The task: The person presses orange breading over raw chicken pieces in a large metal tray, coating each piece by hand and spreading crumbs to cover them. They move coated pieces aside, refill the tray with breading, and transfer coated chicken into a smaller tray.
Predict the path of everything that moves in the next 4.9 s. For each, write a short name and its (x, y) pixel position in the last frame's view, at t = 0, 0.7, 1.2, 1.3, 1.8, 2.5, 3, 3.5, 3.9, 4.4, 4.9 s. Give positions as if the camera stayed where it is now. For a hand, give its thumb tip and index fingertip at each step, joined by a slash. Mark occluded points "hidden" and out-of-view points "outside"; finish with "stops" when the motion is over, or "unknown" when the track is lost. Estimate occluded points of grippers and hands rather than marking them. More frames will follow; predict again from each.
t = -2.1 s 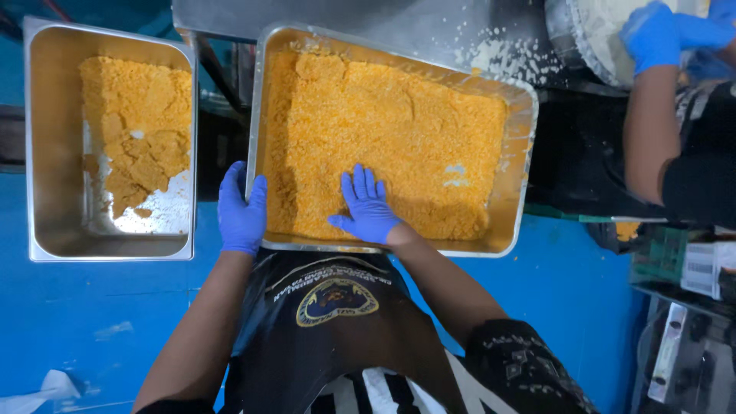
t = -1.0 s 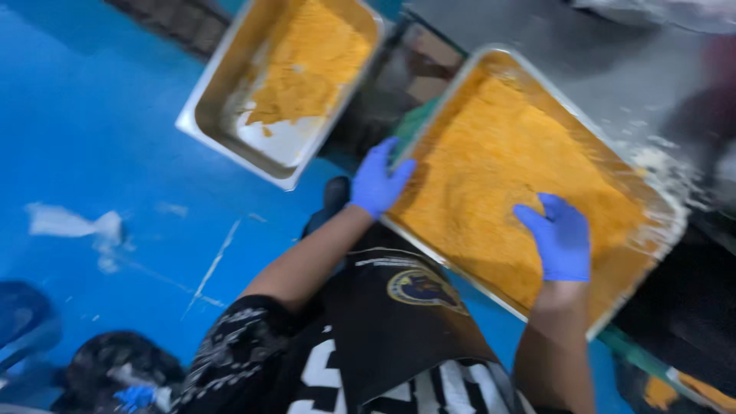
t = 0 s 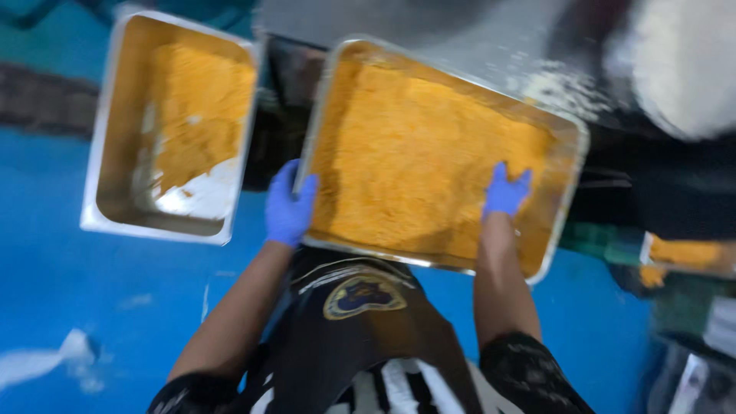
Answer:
breaded chicken piece: hidden (500, 154) (490, 162) (468, 169) (422, 209) (390, 196) (395, 186) (392, 183) (405, 193) stops
right hand: (498, 157)/(531, 154) (504, 121)/(470, 130) (493, 158)/(490, 149) (477, 176)/(477, 164) (435, 229)/(426, 205) (360, 224)/(373, 176) (380, 212)/(395, 167) (384, 199)/(392, 170) (407, 186)/(406, 180) (377, 228)/(389, 187) (396, 228)/(407, 175)

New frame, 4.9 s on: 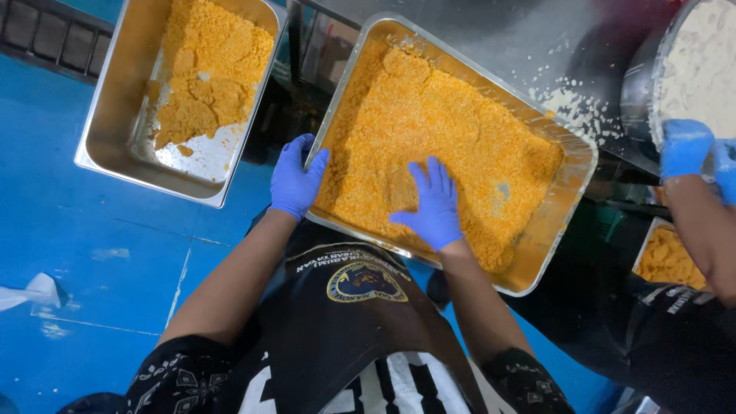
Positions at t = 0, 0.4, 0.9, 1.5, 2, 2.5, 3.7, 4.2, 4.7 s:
breaded chicken piece: (408, 187) (413, 185) (401, 138) hidden hidden hidden hidden hidden hidden
breaded chicken piece: hidden hidden hidden hidden (456, 134) (447, 135) (418, 182) (414, 184) (427, 173)
right hand: (396, 219)/(416, 168) (416, 192)/(424, 177) (405, 145)/(420, 121) (474, 143)/(492, 135) (481, 112)/(472, 116) (463, 123)/(462, 130) (387, 188)/(428, 158) (377, 205)/(419, 161) (429, 181)/(435, 172)

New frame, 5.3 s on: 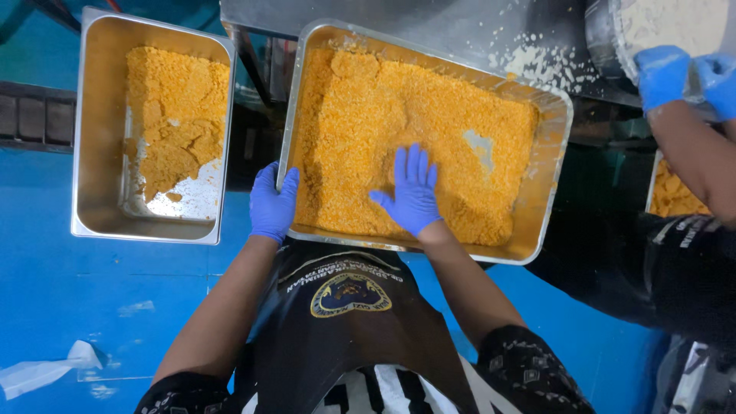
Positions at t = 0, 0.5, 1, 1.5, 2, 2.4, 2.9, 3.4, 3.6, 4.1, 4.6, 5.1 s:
breaded chicken piece: (412, 175) (415, 161) (444, 145) (200, 137) stops
breaded chicken piece: hidden hidden hidden hidden (387, 101) (391, 101) (418, 180) (422, 180) (417, 183) (423, 171) (436, 175) (424, 178)
right hand: (369, 197)/(399, 154) (409, 165)/(426, 151) (425, 156)/(441, 153) (373, 102)/(387, 72) (380, 113)/(395, 92) (388, 103)/(399, 94) (437, 181)/(444, 168) (393, 185)/(429, 154) (377, 195)/(415, 160) (401, 200)/(426, 150) (452, 178)/(456, 168) (387, 196)/(419, 159)

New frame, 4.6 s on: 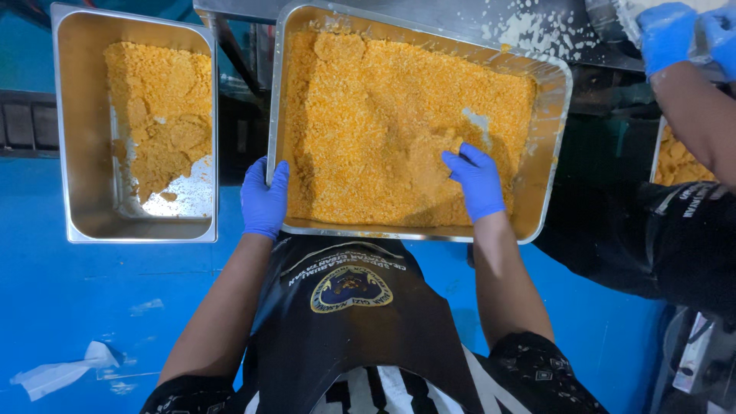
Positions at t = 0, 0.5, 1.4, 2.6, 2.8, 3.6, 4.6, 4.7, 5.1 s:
breaded chicken piece: (432, 156) (420, 160) (461, 135) hidden hidden hidden hidden hidden hidden
right hand: (449, 158)/(453, 147) (383, 181)/(414, 141) (475, 139)/(481, 125) (393, 110)/(392, 114) (367, 127)/(368, 120) (364, 170)/(363, 160) (367, 164)/(374, 134) (371, 168)/(370, 157) (314, 131)/(314, 86)

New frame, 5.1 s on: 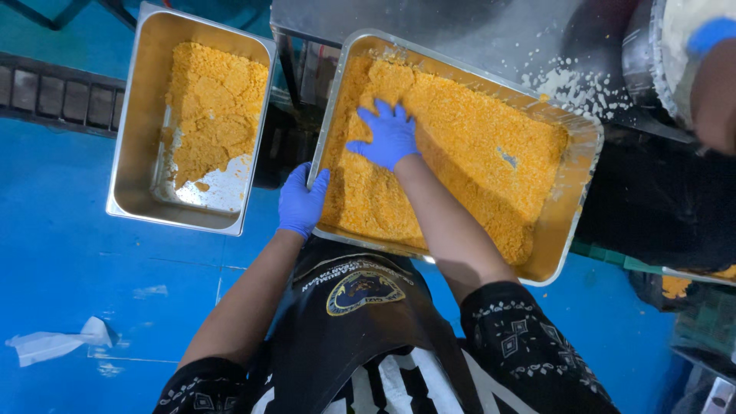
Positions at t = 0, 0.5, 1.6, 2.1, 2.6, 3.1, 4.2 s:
breaded chicken piece: (391, 78) (391, 78) (391, 78) (392, 85) (415, 158) (430, 144) (414, 142)
right hand: (352, 149)/(360, 108) (404, 184)/(408, 165) (421, 167)/(426, 155) (375, 127)/(379, 78) (421, 164)/(423, 155) (414, 155)/(447, 119) (420, 154)/(427, 136)

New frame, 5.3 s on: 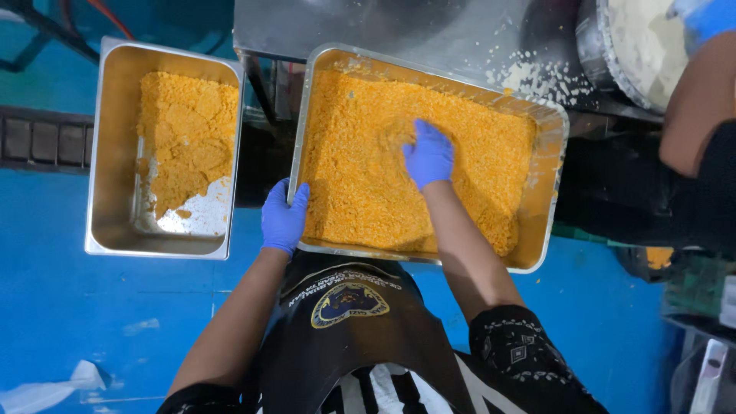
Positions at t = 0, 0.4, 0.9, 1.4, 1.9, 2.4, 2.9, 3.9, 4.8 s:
breaded chicken piece: (404, 138) (409, 147) (223, 112) (189, 154) hidden hidden hidden hidden hidden
orange breadcrumbs: (414, 164) (414, 164) (414, 164) (422, 160) (409, 167) (414, 176) (409, 174) (403, 167) (389, 162)
left hand: (305, 188)/(293, 184) (310, 182)/(296, 176) (312, 177)/(306, 174) (373, 179)/(341, 139) (389, 155)/(382, 152) (349, 232)/(324, 186) (377, 199)/(363, 179) (327, 188)/(325, 167) (334, 218)/(314, 185)
right hand: (399, 145)/(412, 121) (415, 150)/(423, 134) (337, 109)/(335, 90) (479, 162)/(479, 160) (403, 164)/(394, 165) (475, 219)/(486, 212) (405, 186)/(379, 192) (428, 152)/(439, 136) (441, 95)/(439, 88)

